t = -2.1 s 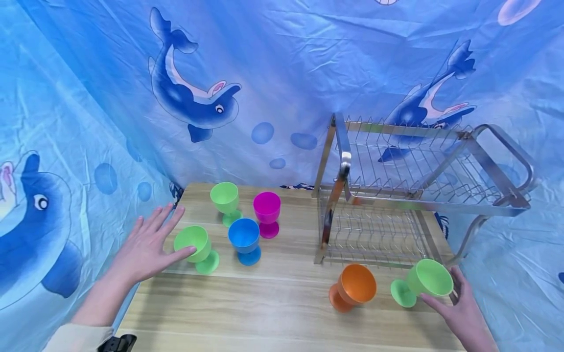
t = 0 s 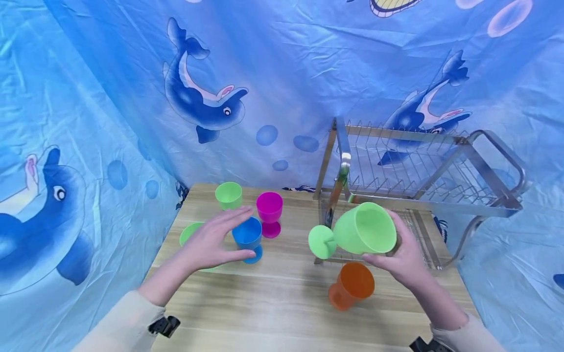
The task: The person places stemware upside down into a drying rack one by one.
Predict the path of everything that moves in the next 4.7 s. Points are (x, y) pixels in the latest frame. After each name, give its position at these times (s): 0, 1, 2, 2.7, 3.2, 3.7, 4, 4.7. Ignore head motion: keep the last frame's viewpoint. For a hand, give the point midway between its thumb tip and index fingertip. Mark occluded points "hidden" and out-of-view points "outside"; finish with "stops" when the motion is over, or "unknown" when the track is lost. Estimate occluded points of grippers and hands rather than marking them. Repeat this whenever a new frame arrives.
tall green plastic goblet: (355, 232) (324, 223) (310, 219) (309, 216) (303, 214) (296, 221) (292, 226) (287, 224)
left hand: (249, 234) (297, 231) (287, 231) (290, 228) (285, 227) (273, 234) (267, 237) (261, 229)
right hand: (365, 233) (325, 224) (307, 220) (306, 215) (308, 213) (312, 222) (306, 226) (297, 226)

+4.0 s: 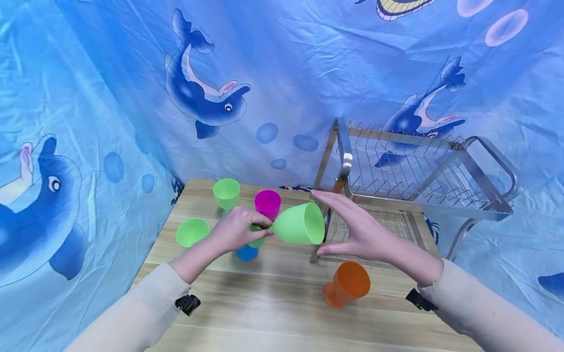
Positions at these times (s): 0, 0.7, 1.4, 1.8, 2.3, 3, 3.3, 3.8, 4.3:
tall green plastic goblet: (293, 225) (289, 223) (292, 214) (287, 209) (287, 207) (287, 208) (288, 208) (287, 206) (287, 181)
left hand: (268, 235) (262, 227) (242, 208) (231, 213) (255, 212) (265, 198) (267, 196) (265, 190) (276, 157)
right hand: (310, 225) (299, 225) (308, 219) (306, 216) (305, 214) (304, 217) (304, 219) (303, 221) (350, 215)

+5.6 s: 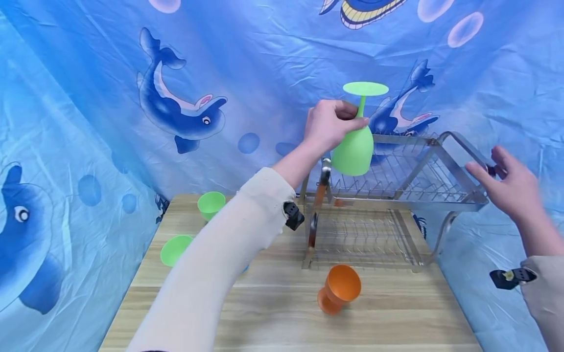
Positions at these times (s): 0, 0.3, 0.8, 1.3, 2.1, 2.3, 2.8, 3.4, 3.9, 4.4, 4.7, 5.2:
tall green plastic goblet: (355, 143) (356, 146) (353, 152) stops
tall orange plastic goblet: (340, 287) (340, 287) (340, 287) (340, 287) (340, 287) (340, 287) (340, 287) (340, 287) (340, 287) (338, 285) (336, 281) (326, 266)
left hand: (361, 114) (364, 120) (362, 132) (361, 137) (331, 134) (304, 139) (243, 183) (230, 219) (231, 239) (237, 248) (240, 253) (261, 263)
right hand: (488, 155) (491, 158) (490, 162) (490, 162) (491, 161) (498, 160) (459, 174) (370, 255) (346, 279) (337, 282) (337, 278) (334, 264)

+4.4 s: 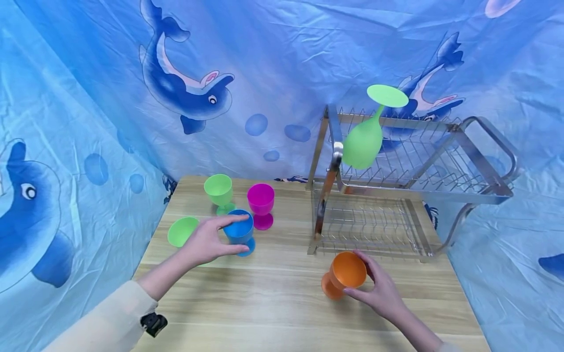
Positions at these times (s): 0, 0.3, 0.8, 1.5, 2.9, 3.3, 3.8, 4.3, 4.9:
tall orange plastic goblet: (345, 274) (342, 270) (334, 256) (318, 244) (303, 236) (293, 238) (291, 234) (290, 234) (295, 230)
left hand: (243, 235) (246, 240) (267, 251) (295, 252) (284, 247) (270, 246) (268, 241) (270, 234) (236, 220)
right hand: (345, 272) (344, 268) (343, 254) (329, 243) (316, 235) (313, 239) (306, 238) (308, 237) (313, 238)

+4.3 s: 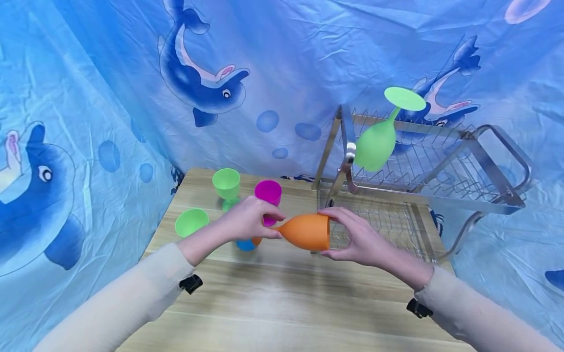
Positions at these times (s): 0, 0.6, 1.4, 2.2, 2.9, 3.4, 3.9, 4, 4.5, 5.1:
tall orange plastic goblet: (300, 232) (304, 228) (303, 225) (303, 224) (305, 221) (298, 209) (300, 185) (307, 178) (367, 146) (432, 131)
left hand: (279, 231) (246, 215) (276, 224) (291, 217) (295, 215) (289, 203) (295, 175) (303, 168) (371, 133) (447, 120)
right hand: (316, 235) (321, 237) (317, 237) (317, 237) (320, 235) (352, 235) (468, 197) (494, 183) (550, 162) (536, 168)

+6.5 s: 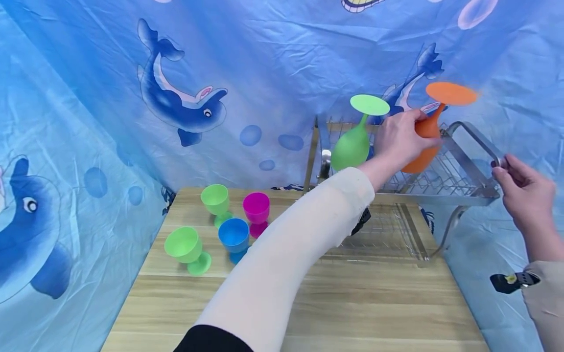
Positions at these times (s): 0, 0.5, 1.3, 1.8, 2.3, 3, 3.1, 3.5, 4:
tall orange plastic goblet: (426, 137) (416, 145) (410, 151) (403, 152) stops
left hand: (436, 129) (426, 139) (418, 142) (416, 158) (293, 179) (219, 219) (220, 222) (224, 226) (228, 224)
right hand: (503, 159) (501, 161) (504, 161) (503, 162) (509, 168) (399, 222) (385, 230) (345, 248) (333, 251)

